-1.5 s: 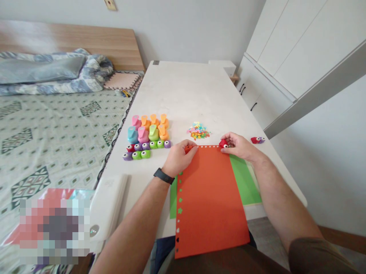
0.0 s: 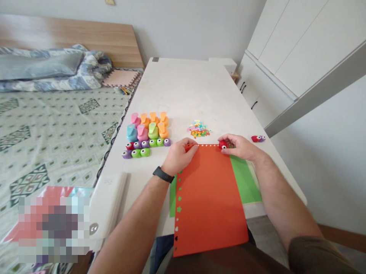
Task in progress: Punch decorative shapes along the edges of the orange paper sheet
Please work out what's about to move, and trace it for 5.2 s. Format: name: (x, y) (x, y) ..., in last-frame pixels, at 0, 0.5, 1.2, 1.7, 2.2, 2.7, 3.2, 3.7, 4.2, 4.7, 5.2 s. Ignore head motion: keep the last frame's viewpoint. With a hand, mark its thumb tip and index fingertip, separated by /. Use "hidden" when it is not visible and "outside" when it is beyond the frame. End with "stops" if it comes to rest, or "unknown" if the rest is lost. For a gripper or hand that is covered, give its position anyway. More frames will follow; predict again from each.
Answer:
left hand: (198, 146)/(197, 147) (198, 146)/(197, 147) (198, 146)/(197, 148) (198, 146)/(197, 148) (198, 146)/(197, 147) (198, 146)/(197, 147) (199, 146)/(197, 148) (195, 142)/(195, 134) (227, 154)/(221, 138) (226, 157)/(218, 146) (226, 157)/(217, 148)

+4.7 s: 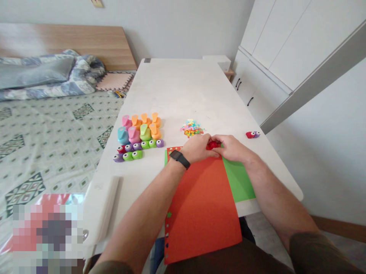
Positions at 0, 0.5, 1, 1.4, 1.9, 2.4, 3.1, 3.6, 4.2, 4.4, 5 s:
left hand: (219, 155)/(211, 145) (218, 155)/(209, 146) (218, 154)/(209, 145) (204, 147)/(205, 146) (204, 147)/(205, 147) (204, 147)/(205, 147) (204, 148)/(205, 148) (204, 148)/(205, 148) (207, 150)/(208, 142) (214, 157)/(211, 143) (215, 156)/(207, 147)

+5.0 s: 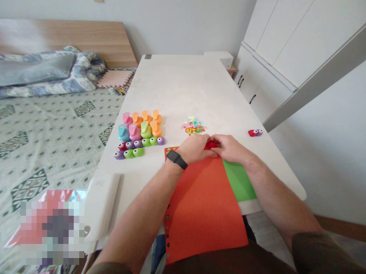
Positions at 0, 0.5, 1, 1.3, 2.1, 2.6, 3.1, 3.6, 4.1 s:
orange paper sheet: (201, 200) (202, 201) (200, 198) (197, 199) (195, 202) (196, 207) stops
small red craft punch: (211, 145) (211, 144) (213, 140) (213, 135) (212, 131) (212, 132) (214, 130) (214, 129) (202, 128)
left hand: (217, 154)/(209, 145) (216, 154)/(208, 146) (201, 144)/(200, 144) (196, 145)/(198, 147) (195, 150)/(197, 151) (198, 155)/(202, 156) (198, 160)/(201, 161) stops
right hand: (213, 151)/(208, 146) (212, 151)/(208, 146) (211, 147)/(208, 141) (210, 139)/(209, 133) (216, 127)/(210, 132) (215, 128)/(210, 131) (221, 124)/(211, 134) (219, 121)/(213, 131) (198, 124)/(205, 128)

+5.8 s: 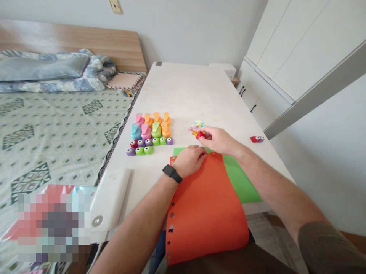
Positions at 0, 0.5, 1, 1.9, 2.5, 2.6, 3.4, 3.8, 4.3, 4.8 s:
small red craft punch: (200, 135) (158, 151) stops
small red craft punch: (254, 139) (254, 139) (254, 139) (254, 139) (254, 139) (254, 139) (222, 142) (218, 146) stops
right hand: (200, 140)/(196, 135) (158, 156)/(158, 151) (158, 152)/(156, 148) (184, 131)/(182, 128) (258, 131)/(259, 129) (255, 137)/(258, 133) (221, 150)/(217, 141) (219, 153)/(214, 145) (218, 157)/(212, 147) (218, 155)/(211, 147)

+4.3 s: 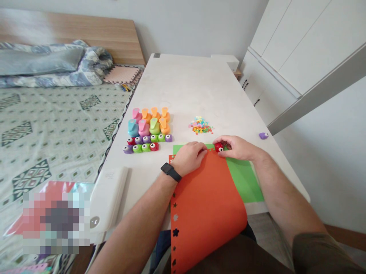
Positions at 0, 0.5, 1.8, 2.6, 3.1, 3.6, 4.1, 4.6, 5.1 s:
small red craft punch: (219, 147) (219, 147) (219, 146) (219, 146) (218, 147) (217, 146) (218, 145) (220, 135) (218, 133)
left hand: (206, 151)/(206, 153) (206, 151)/(206, 153) (206, 151)/(206, 153) (216, 153)/(210, 145) (223, 156)/(215, 148) (222, 155)/(215, 148) (216, 155)/(210, 146) (207, 150)/(207, 151) (206, 150)/(206, 151)
right hand: (220, 155)/(213, 145) (219, 153)/(212, 145) (218, 153)/(215, 147) (218, 153)/(213, 147) (218, 154)/(211, 147) (218, 153)/(213, 149) (216, 153)/(212, 146) (218, 135)/(216, 134) (219, 130)/(215, 133)

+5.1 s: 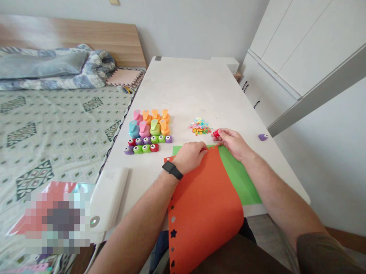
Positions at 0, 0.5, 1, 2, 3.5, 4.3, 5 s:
orange paper sheet: (202, 202) (202, 202) (202, 202) (203, 201) (212, 198) stops
small red craft punch: (216, 134) (216, 132) (215, 131) (217, 140) (215, 142) stops
right hand: (218, 131)/(215, 134) (218, 129)/(215, 130) (216, 128)/(214, 130) (217, 141)/(216, 138) (215, 142)/(213, 140) stops

